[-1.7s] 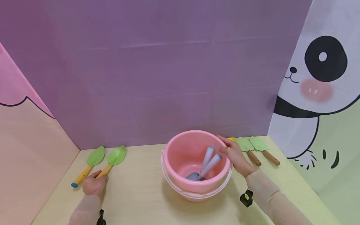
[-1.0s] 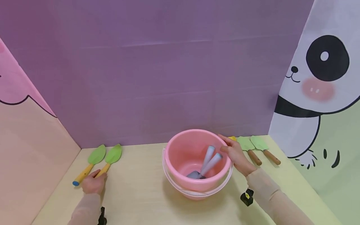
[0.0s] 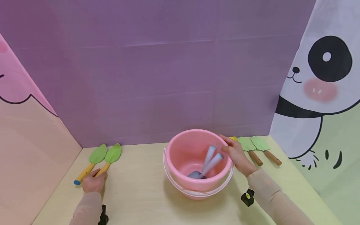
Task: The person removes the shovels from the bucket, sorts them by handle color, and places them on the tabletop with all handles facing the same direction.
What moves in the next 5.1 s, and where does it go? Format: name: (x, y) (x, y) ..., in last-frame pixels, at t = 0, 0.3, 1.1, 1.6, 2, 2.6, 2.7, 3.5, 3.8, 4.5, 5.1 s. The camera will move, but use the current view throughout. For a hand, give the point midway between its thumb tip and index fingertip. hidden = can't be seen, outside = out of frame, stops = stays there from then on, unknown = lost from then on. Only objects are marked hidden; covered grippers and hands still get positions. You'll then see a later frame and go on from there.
left hand: (100, 169) (100, 169) (100, 170) (95, 169) (96, 158) (114, 149) (119, 148) (149, 152) (164, 156) (187, 163) (199, 161)

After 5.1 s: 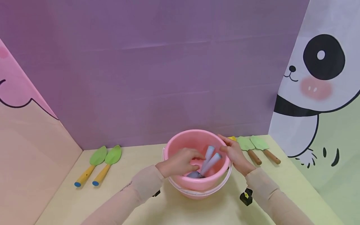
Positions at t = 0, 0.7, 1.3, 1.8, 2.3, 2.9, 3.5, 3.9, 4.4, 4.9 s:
light blue toy shovel: (205, 170) (205, 170) (205, 169) (208, 173) (201, 167) (186, 163) (183, 159) (184, 160) (183, 161) (181, 161)
left hand: (196, 161) (207, 151) (209, 158) (209, 168) (197, 160) (184, 152) (181, 148) (179, 152) (180, 161) (178, 159)

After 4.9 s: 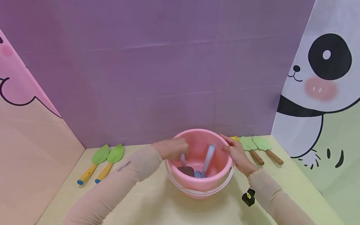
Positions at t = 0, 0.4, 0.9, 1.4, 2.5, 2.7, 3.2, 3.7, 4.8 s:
light blue toy shovel: (183, 161) (181, 158) (175, 152) (166, 146) (138, 150) (136, 153) (140, 160) (136, 166) (134, 169)
left hand: (181, 159) (175, 157) (167, 153) (154, 151) (125, 156) (125, 159) (129, 165) (125, 170) (125, 175)

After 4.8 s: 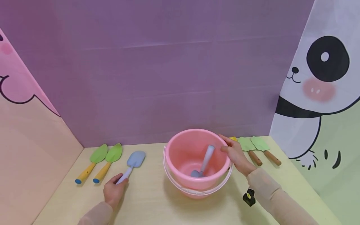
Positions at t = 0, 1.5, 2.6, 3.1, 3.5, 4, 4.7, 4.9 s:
light blue toy shovel: (130, 169) (133, 163) stops
left hand: (121, 175) (126, 169) (127, 167) (126, 157) (139, 151) (161, 151) (186, 157) (192, 156)

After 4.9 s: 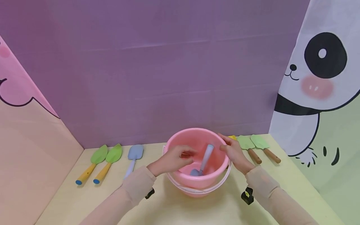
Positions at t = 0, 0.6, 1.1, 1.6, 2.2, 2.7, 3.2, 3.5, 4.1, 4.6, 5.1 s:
light blue toy shovel: (204, 163) (204, 163) (204, 163) (210, 171) (208, 172) (206, 159) (202, 159) (199, 160) (194, 162) (194, 161) (188, 157)
left hand: (190, 155) (202, 145) (204, 152) (209, 162) (207, 171) (202, 152) (198, 149) (194, 154) (189, 159) (189, 158) (182, 157)

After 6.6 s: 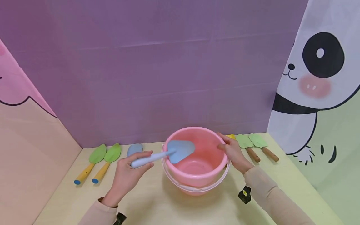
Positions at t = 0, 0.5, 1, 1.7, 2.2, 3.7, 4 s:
light blue toy shovel: (163, 154) (143, 149) (135, 149) (141, 163) (143, 167) (146, 164) (146, 163)
left hand: (149, 157) (129, 154) (124, 154) (132, 166) (134, 170) (140, 168) (140, 167)

